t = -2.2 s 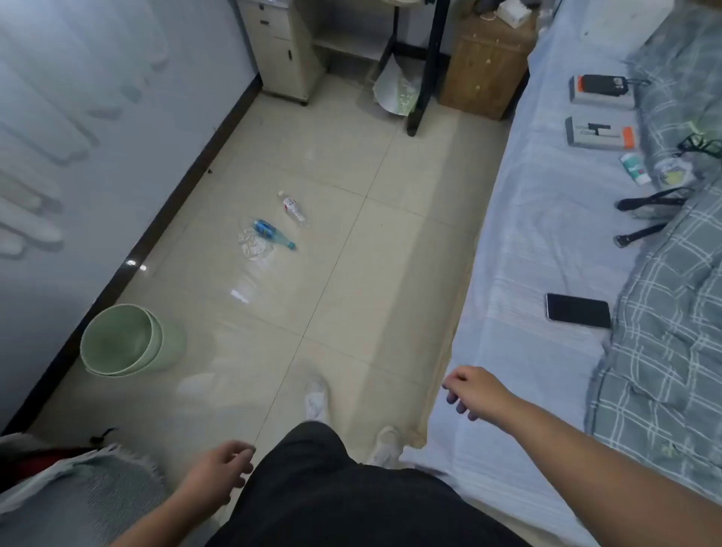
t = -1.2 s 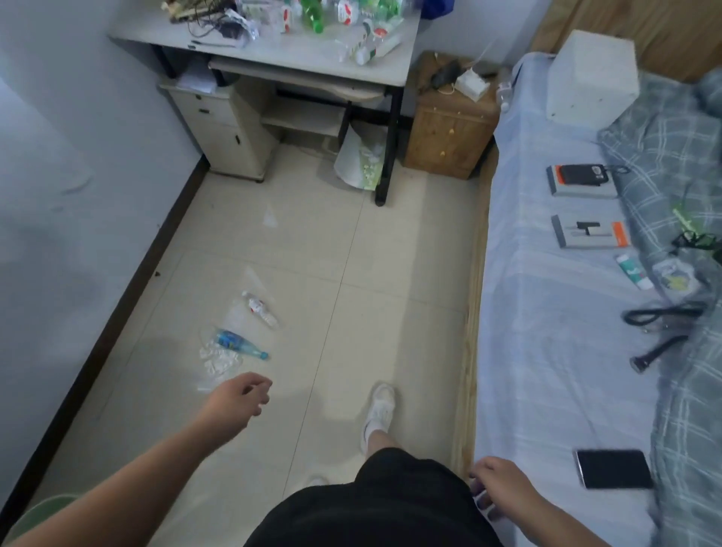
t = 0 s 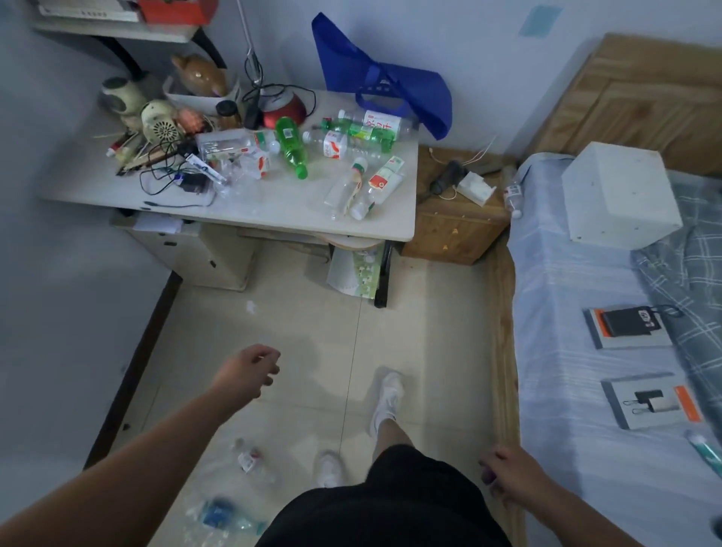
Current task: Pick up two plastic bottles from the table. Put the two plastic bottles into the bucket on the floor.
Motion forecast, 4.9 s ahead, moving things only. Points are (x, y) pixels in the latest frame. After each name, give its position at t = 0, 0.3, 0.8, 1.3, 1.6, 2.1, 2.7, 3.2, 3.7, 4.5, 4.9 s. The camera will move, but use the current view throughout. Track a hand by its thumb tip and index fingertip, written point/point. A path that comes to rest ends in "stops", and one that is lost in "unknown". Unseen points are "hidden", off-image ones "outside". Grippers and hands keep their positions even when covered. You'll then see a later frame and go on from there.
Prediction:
clear tea bottle with white-green label: (345, 188) (345, 188) (345, 188) (345, 188) (345, 188) (343, 176) (264, 281) (214, 462) outside outside outside
clear tea bottle with red-white label: (379, 186) (379, 186) (379, 186) (379, 186) (379, 186) (386, 182) (338, 192) (240, 282) (176, 380) outside outside
left hand: (276, 356)/(280, 362) (293, 326)/(297, 330) (273, 308)/(277, 311) (330, 176)/(320, 167) (356, 192)/(339, 164) (349, 182)/(333, 154) (283, 275)/(251, 279) (228, 449)/(198, 477) outside outside outside
right hand: (486, 461)/(487, 476) (468, 353)/(466, 361) (412, 208)/(411, 214) (390, 180)/(384, 154) (391, 188)/(370, 172) (395, 190)/(388, 174) (336, 202)/(343, 200) (244, 294)/(245, 281) (187, 386)/(184, 377) outside outside

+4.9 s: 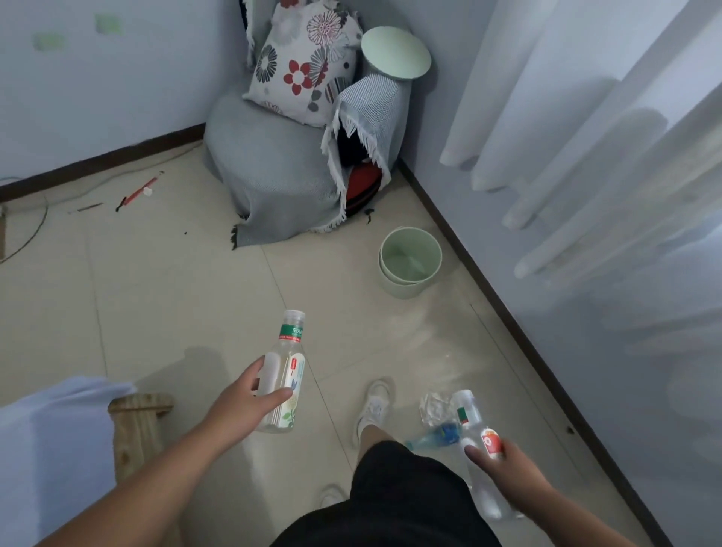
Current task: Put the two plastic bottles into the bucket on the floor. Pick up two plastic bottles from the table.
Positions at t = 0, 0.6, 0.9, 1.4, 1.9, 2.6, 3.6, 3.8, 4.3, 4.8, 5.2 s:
clear tea bottle with white-green label: (283, 373) (316, 250) (338, 202) (379, 233) (391, 269) (388, 273) (415, 179) (415, 179) hidden hidden hidden
clear tea bottle with red-white label: (483, 453) (463, 226) (458, 201) (426, 236) (409, 266) (405, 274) (420, 196) (420, 196) hidden hidden hidden
left hand: (290, 391)/(276, 356) (324, 248)/(309, 238) (344, 196)/(334, 194) (388, 226)/(382, 216) (404, 262)/(399, 265) (399, 264)/(392, 266) (390, 154)/(390, 163) (389, 146)/(389, 155) (397, 208)/(396, 215) (366, 315)/(363, 321) (390, 387)/(384, 390)
right hand: (464, 450)/(483, 457) (448, 232)/(461, 249) (448, 210)/(458, 234) (424, 242)/(429, 261) (409, 262)/(411, 271) (409, 272)/(408, 278) (437, 233)/(429, 235) (411, 253)/(403, 252) (286, 345)/(284, 341) (175, 436)/(175, 430) outside

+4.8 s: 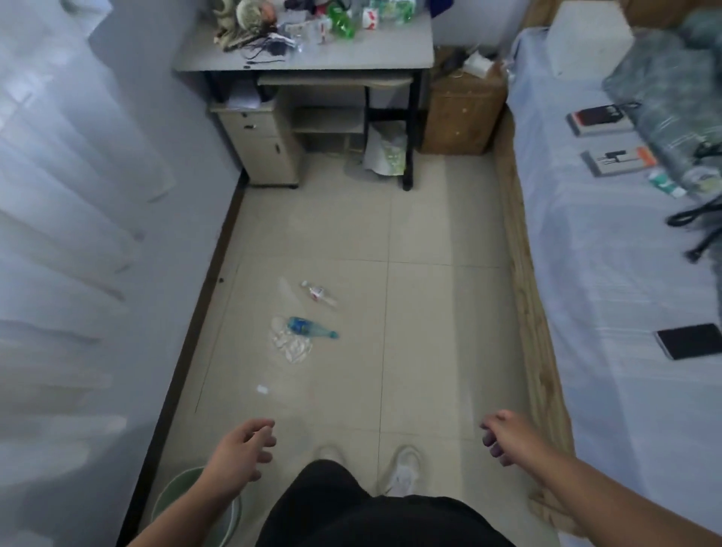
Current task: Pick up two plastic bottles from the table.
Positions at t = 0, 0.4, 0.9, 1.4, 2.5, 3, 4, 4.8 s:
lime-green tea bottle: (341, 20) (341, 20) (341, 20) (341, 20) (341, 20) (341, 20) outside (345, 97)
clear water bottle with red-white label: (376, 18) (376, 18) (376, 18) (376, 18) (376, 18) (376, 18) outside (329, 55)
left hand: (266, 432)/(274, 429) (294, 360)/(301, 362) (343, 176)/(347, 181) (356, 137)/(360, 142) (352, 23)/(351, 31) (331, 6)/outside outside (345, 84)/(342, 94)
right hand: (488, 430)/(487, 436) (476, 294)/(475, 297) (498, 261)/(496, 269) (476, 130)/(474, 136) (430, 30)/(431, 33) (387, 4)/(389, 2) outside (352, 50)/(340, 52)

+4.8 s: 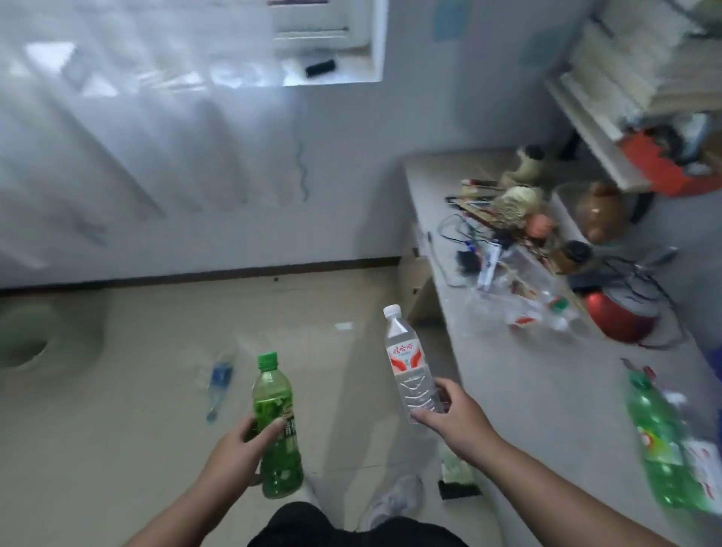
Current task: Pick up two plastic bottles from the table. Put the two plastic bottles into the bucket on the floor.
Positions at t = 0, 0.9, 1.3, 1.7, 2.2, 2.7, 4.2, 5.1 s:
lime-green tea bottle: (276, 426) outside outside outside outside outside hidden (24, 350)
clear water bottle with red-white label: (411, 365) (209, 371) (1, 382) outside outside outside (44, 353) (52, 359)
left hand: (283, 426)/(282, 420) outside outside outside outside outside (7, 345)/(4, 349) (21, 351)/(25, 353)
right hand: (409, 414)/(423, 386) (207, 395)/(223, 365) outside/(15, 382) outside outside outside (28, 335)/(36, 342) (27, 351)/(43, 348)

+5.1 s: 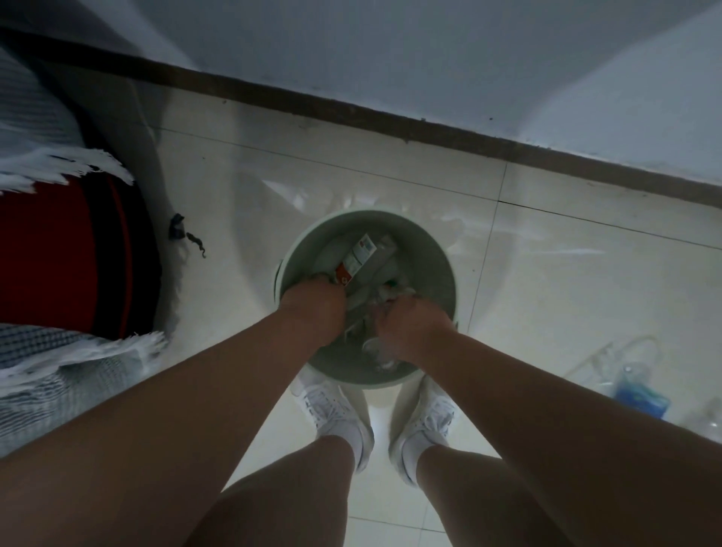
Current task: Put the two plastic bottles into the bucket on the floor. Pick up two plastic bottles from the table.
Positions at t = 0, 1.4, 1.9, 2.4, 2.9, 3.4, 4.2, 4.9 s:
lime-green tea bottle: (329, 295) (333, 344) stops
clear water bottle with red-white label: (385, 329) (396, 313) stops
left hand: (338, 307)/(334, 304) (320, 372)/(327, 373) unknown
right hand: (374, 327)/(387, 314) (441, 379)/(443, 367) unknown

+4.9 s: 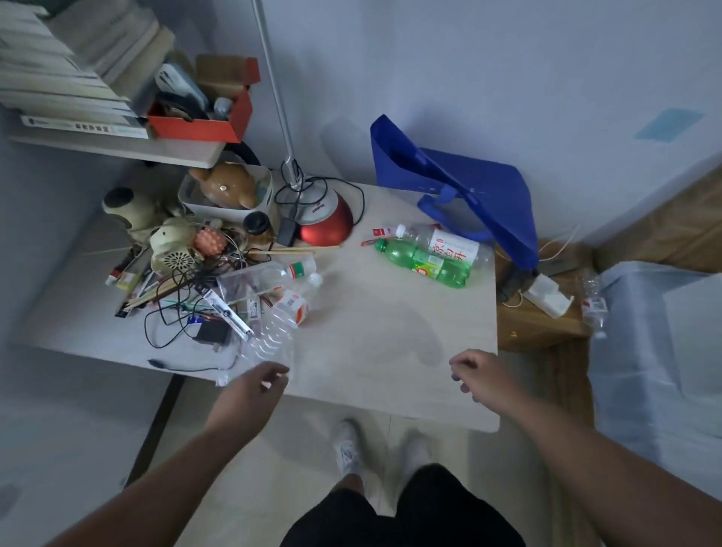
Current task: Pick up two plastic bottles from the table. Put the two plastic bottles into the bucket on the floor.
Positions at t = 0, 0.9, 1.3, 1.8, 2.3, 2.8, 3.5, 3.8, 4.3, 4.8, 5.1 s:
clear water bottle with red-white label: (285, 314) (303, 311) (310, 367) outside outside outside hidden hidden hidden hidden outside
green soda bottle with yellow-green label: (424, 262) (415, 278) (410, 312) (345, 456) outside outside outside outside outside outside outside
left hand: (284, 381)/(288, 375) (308, 339)/(282, 311) (327, 389)/(286, 367) outside outside outside unknown
right hand: (453, 365)/(448, 370) (426, 306)/(438, 285) (419, 336)/(422, 320) (371, 489)/(345, 452) outside outside outside outside outside outside outside

